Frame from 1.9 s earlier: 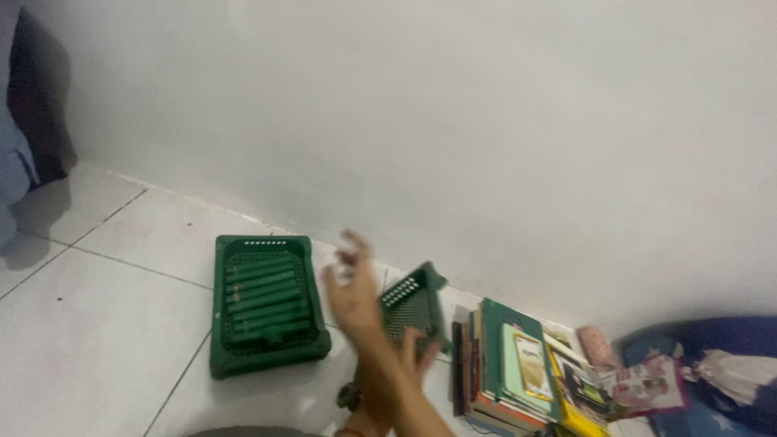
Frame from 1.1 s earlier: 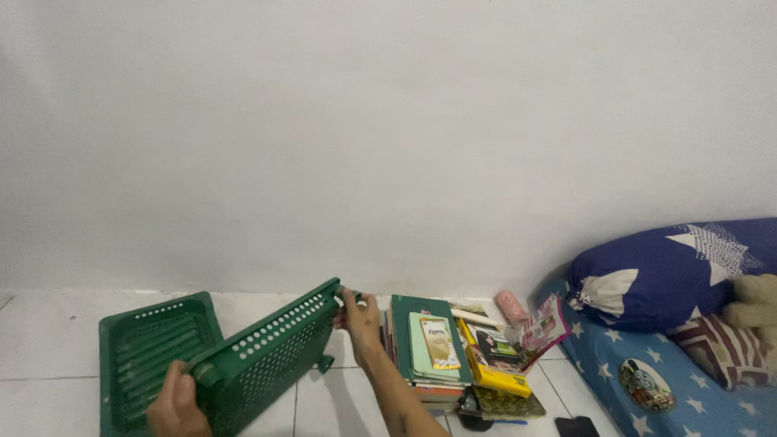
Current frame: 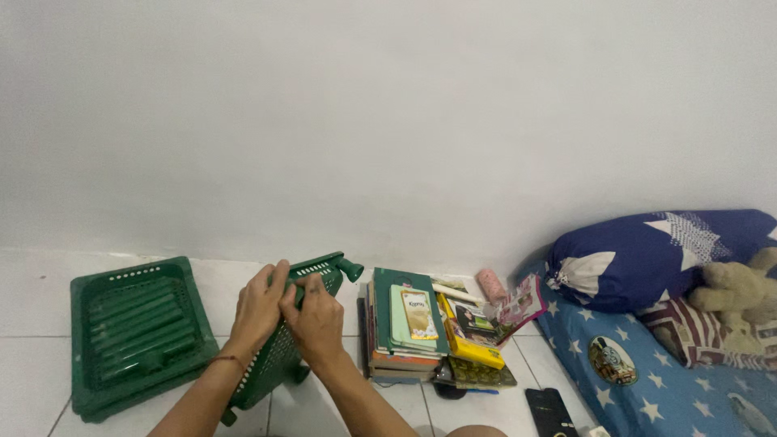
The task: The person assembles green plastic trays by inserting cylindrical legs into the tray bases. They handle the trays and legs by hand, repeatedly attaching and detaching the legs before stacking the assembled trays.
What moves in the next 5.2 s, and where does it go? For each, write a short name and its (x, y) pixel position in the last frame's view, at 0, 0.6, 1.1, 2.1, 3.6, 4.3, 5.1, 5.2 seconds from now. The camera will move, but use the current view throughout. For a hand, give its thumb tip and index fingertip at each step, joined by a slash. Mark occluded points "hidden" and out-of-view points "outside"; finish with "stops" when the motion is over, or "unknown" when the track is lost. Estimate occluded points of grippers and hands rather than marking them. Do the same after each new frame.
green perforated plastic tray: (279, 340) (294, 288) (282, 319) (305, 286) (285, 363) (273, 339) (316, 306) (316, 308)
short green plastic foot: (297, 295) (297, 303) (330, 305) (190, 292) hidden (183, 361) stops
short green plastic foot: (351, 269) (351, 269) (351, 269) (351, 269) (336, 322) (352, 300) (148, 328) (147, 332)
left hand: (284, 260)/(284, 284) (284, 272)/(278, 295) (266, 278)/(265, 296) (296, 281)/(297, 295) (325, 278)/(305, 298) (317, 295)/(295, 306) (316, 334)/(311, 331) (315, 336)/(309, 335)
right hand: (289, 286)/(301, 283) (306, 291)/(302, 304) (343, 293)/(330, 310) (173, 301)/(189, 286) (344, 283)/(347, 285) (362, 286)/(353, 278) (158, 338)/(180, 328) (170, 317)/(181, 304)

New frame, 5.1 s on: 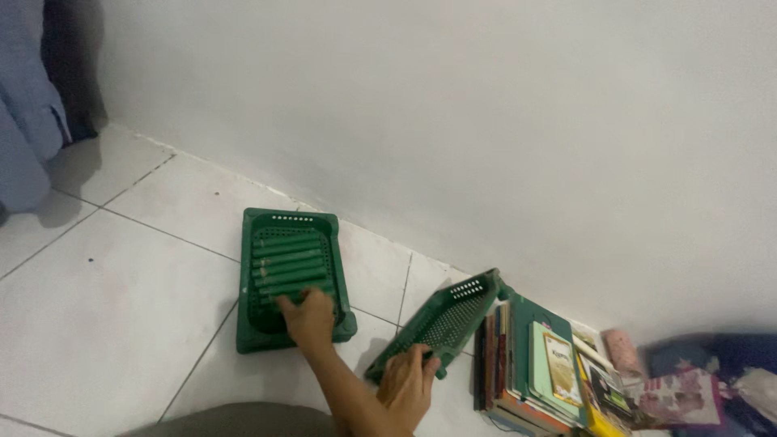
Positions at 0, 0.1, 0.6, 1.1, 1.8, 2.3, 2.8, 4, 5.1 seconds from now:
green perforated plastic tray: (439, 330) (441, 337) outside hidden hidden hidden hidden outside (450, 302)
short green plastic foot: (295, 299) (294, 302) (286, 317) (278, 334) stops
short green plastic foot: (431, 368) (431, 368) (431, 368) (472, 315) (452, 348) (455, 349) (450, 359) (367, 300) (254, 333)
left hand: (434, 362)/(425, 353) (429, 362)/(420, 354) (358, 358)/(367, 359) (478, 318)/(466, 305) (455, 322)/(444, 335) (450, 322)/(435, 323) (473, 347)/(454, 367) (474, 426)/(466, 402) (415, 369)/(417, 343)
right hand: (285, 299)/(303, 295) (304, 286)/(316, 275) (514, 309)/(523, 302) (482, 333)/(508, 324) (473, 356)/(489, 350) (465, 356)/(485, 346) (473, 373)/(468, 363) (369, 311)/(376, 299) (424, 356)/(450, 352)

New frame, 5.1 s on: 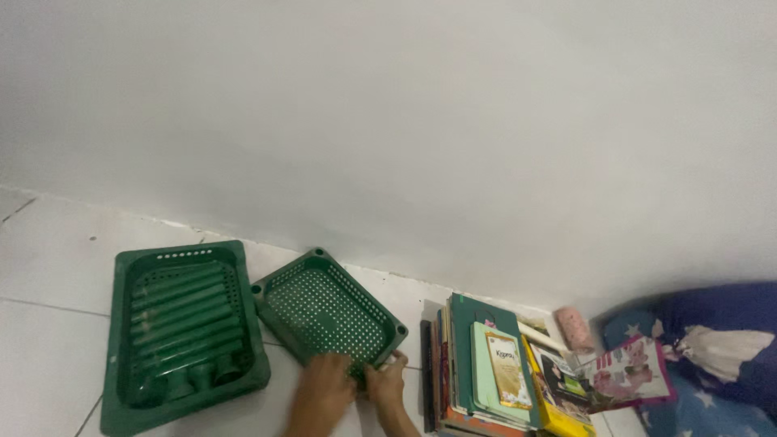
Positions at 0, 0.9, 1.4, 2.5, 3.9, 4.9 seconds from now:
green perforated plastic tray: (328, 313) (341, 326) stops
stack of green trays holding tubes: (185, 333) (176, 327) (284, 276) (355, 307) (355, 307) (345, 271)
left hand: (350, 384)/(350, 354) (132, 328)/(125, 353) (285, 308)/(280, 303) (305, 355)/(284, 361) (327, 410)/(326, 370) (293, 261)/(287, 254)
right hand: (368, 365)/(397, 354) (236, 375)/(272, 381) (365, 297)/(369, 292) (392, 372)/(421, 337) (388, 434)/(402, 383) (418, 284)/(412, 283)

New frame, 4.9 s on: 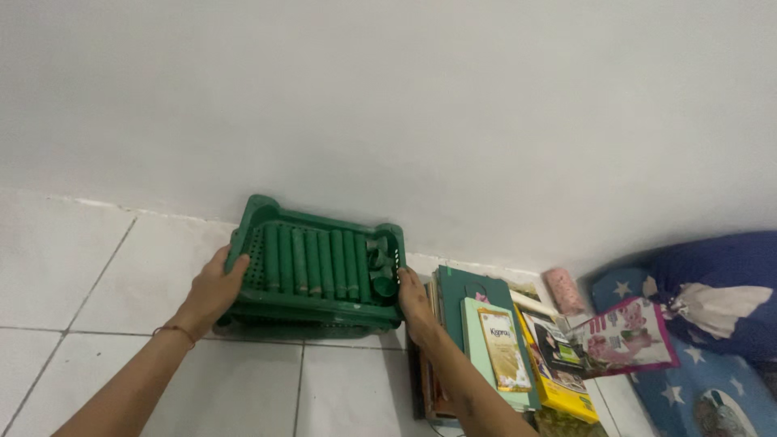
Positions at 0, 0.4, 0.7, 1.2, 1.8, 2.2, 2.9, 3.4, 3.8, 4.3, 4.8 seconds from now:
green perforated plastic tray: (310, 328) (310, 328) (310, 328) (320, 299) (333, 304) (315, 394) (314, 407) (299, 434) (301, 401) stops
stack of green trays holding tubes: (316, 265) (237, 268) (66, 346) (78, 366) (47, 365) stops
short green plastic foot: (384, 288) (384, 288) (384, 288) (384, 288) (384, 288) (384, 288) (384, 288) (160, 377) (141, 366) (233, 315) (234, 325)
left hand: (247, 260)/(242, 250) (121, 270)/(124, 260) outside outside (153, 387)/(156, 330) (249, 418)/(233, 359) (249, 365)/(230, 342) (163, 389)/(153, 357) (154, 385)/(140, 355) (235, 333)/(239, 305) (236, 339)/(242, 312)
right hand: (403, 272)/(396, 270) (354, 271)/(346, 267) (223, 333)/(227, 323) (250, 334)/(247, 318) (366, 339)/(356, 319) (380, 350)/(367, 338) (353, 347)/(348, 336) (295, 365)/(295, 331) (278, 398)/(282, 358) (283, 399)/(288, 360) (289, 385)/(294, 347)

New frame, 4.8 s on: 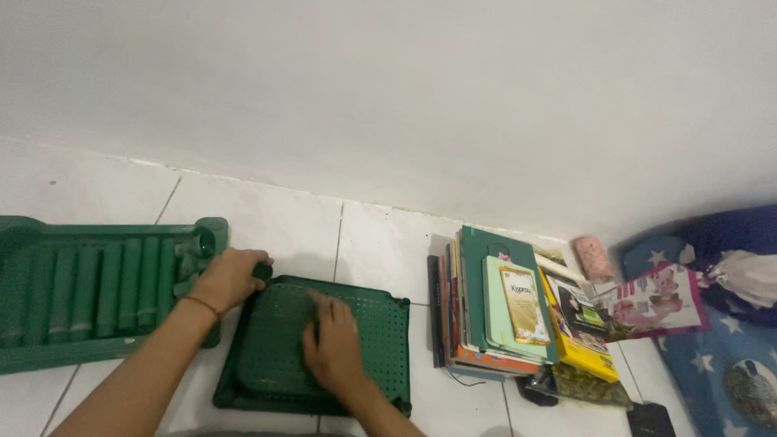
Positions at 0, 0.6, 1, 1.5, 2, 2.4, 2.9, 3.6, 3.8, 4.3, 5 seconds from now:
green perforated plastic tray: (316, 347) (316, 347) (316, 347) (316, 347) (334, 332) (344, 329) (397, 428) outside outside (341, 359) (304, 368)
short green plastic foot: (186, 289) (186, 289) (186, 289) (186, 289) (186, 289) (186, 289) (186, 289) (189, 297) (190, 300) (193, 307) (191, 299)
short green plastic foot: (261, 272) hidden hidden hidden (265, 288) (281, 364) outside outside (225, 368) (244, 297) (244, 297)
left hand: (264, 284)/(268, 260) (251, 277)/(249, 260) (320, 236)/(304, 219) (317, 233)/(304, 213) (298, 331)/(260, 282) (311, 368)/(261, 279) outside/(258, 373) outside/(225, 386) (155, 352)/(223, 334) (170, 329)/(177, 312) (193, 308)/(178, 285)
right hand: (312, 326)/(316, 293) (256, 253)/(270, 243) (268, 246)/(276, 223) (262, 249)/(270, 229) (302, 280)/(310, 284) (350, 307)/(347, 312) (372, 358)/(369, 347) (325, 412)/(328, 403) (279, 389)/(305, 360) (307, 287)/(315, 287) (305, 279)/(310, 261)

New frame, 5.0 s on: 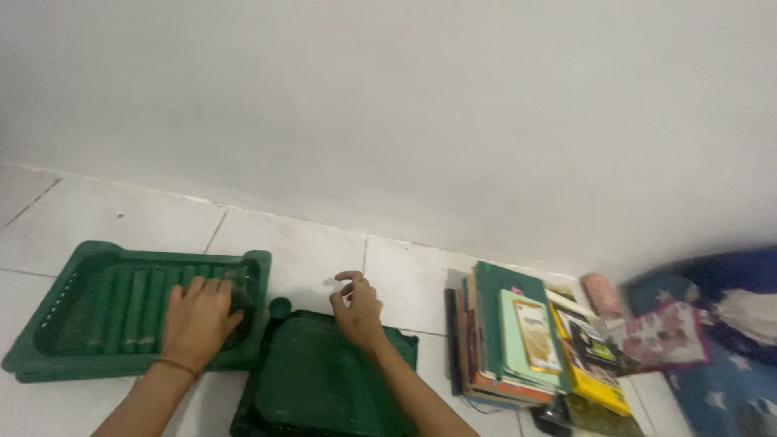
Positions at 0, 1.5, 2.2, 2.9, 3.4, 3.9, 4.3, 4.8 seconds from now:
short green plastic foot: (243, 277) (243, 277) (243, 277) (247, 271) (250, 272) (265, 280) (309, 315) (295, 337)
short green plastic foot: (236, 310) (411, 338) (416, 325) (420, 335) stops
left hand: (238, 316)/(227, 295) (379, 392)/(368, 342) (386, 380)/(374, 334) (242, 303)/(249, 278) (243, 305)/(249, 281) (270, 297)/(260, 280) (309, 328)/(298, 314) (251, 379)/(255, 364)
right hand: (334, 295)/(338, 280) (399, 308)/(410, 297) (410, 261)/(423, 250) (371, 279)/(370, 264) (326, 299)/(332, 277) (295, 405)/(292, 355) (330, 329)/(317, 322) (278, 369)/(286, 335)

